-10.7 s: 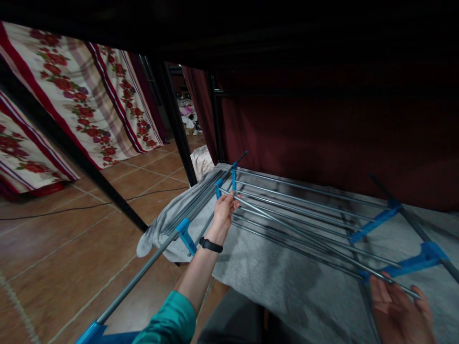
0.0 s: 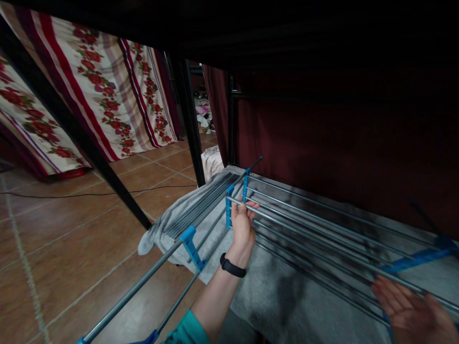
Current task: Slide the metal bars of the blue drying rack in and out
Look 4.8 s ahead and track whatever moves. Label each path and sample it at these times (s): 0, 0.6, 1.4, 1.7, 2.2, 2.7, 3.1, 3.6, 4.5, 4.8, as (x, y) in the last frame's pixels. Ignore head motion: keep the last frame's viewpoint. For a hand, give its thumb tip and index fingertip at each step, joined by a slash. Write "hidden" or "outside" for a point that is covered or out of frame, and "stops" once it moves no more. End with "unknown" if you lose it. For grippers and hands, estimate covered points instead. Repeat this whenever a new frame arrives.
blue drying rack with metal bars: (298, 244) (298, 244) (304, 247) (304, 246) (301, 243) (300, 241) (298, 246) (306, 239) (316, 242) (315, 242)
silver metal bar: (316, 239) (316, 241) (316, 234) (319, 236) (321, 239) (321, 241) (308, 231) stops
left hand: (243, 204)/(243, 201) (246, 200)/(246, 205) (223, 196)/(226, 196) (221, 196)/(225, 197) (223, 196)/(225, 196) (224, 194)/(224, 194) (242, 182)/(233, 175) (340, 199)/(340, 193) (357, 214)/(346, 217) (355, 214)/(344, 217)
right hand: (418, 293)/(391, 285) (266, 218)/(258, 208) (270, 212)/(255, 200) (270, 212)/(255, 200) (269, 215)/(253, 203) (267, 216)/(252, 203) (257, 207)/(256, 195) (446, 197)/(433, 197) (435, 234)/(430, 236) (437, 234)/(431, 236)

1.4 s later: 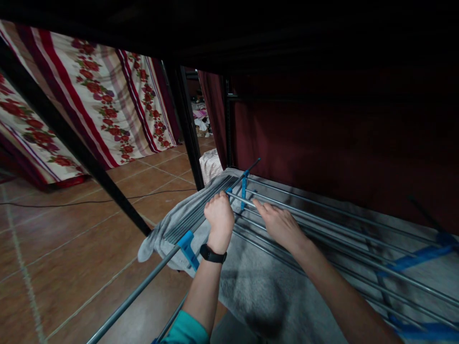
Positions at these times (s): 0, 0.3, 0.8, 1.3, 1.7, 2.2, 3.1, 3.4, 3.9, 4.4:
blue drying rack with metal bars: (305, 248) (304, 248) (301, 244) (300, 242) (299, 247) (306, 240) (316, 242) (315, 242) stops
left hand: (222, 199)/(225, 199) (220, 200)/(224, 200) (221, 199)/(223, 199) (222, 197)/(223, 197) (240, 184)/(231, 178) (339, 199)/(339, 192) (357, 213)/(346, 216) stops
right hand: (269, 214)/(254, 202) (269, 214)/(254, 202) (268, 217)/(252, 205) (267, 218)/(251, 205) (256, 209)/(254, 197) (445, 193)/(432, 193) (437, 230)/(432, 233) (439, 231)/(432, 232) (436, 230)/(431, 232) (434, 228)/(416, 225)

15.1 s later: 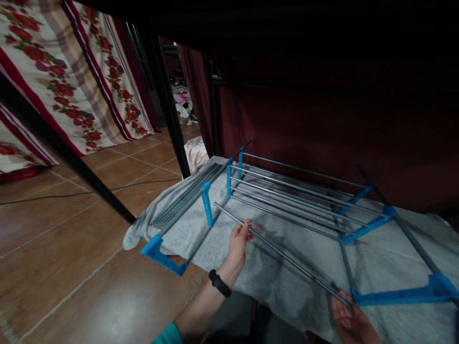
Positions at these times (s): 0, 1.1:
silver metal bar: (276, 250) (256, 241)
left hand: (249, 221)/(250, 225) (232, 234)/(231, 237)

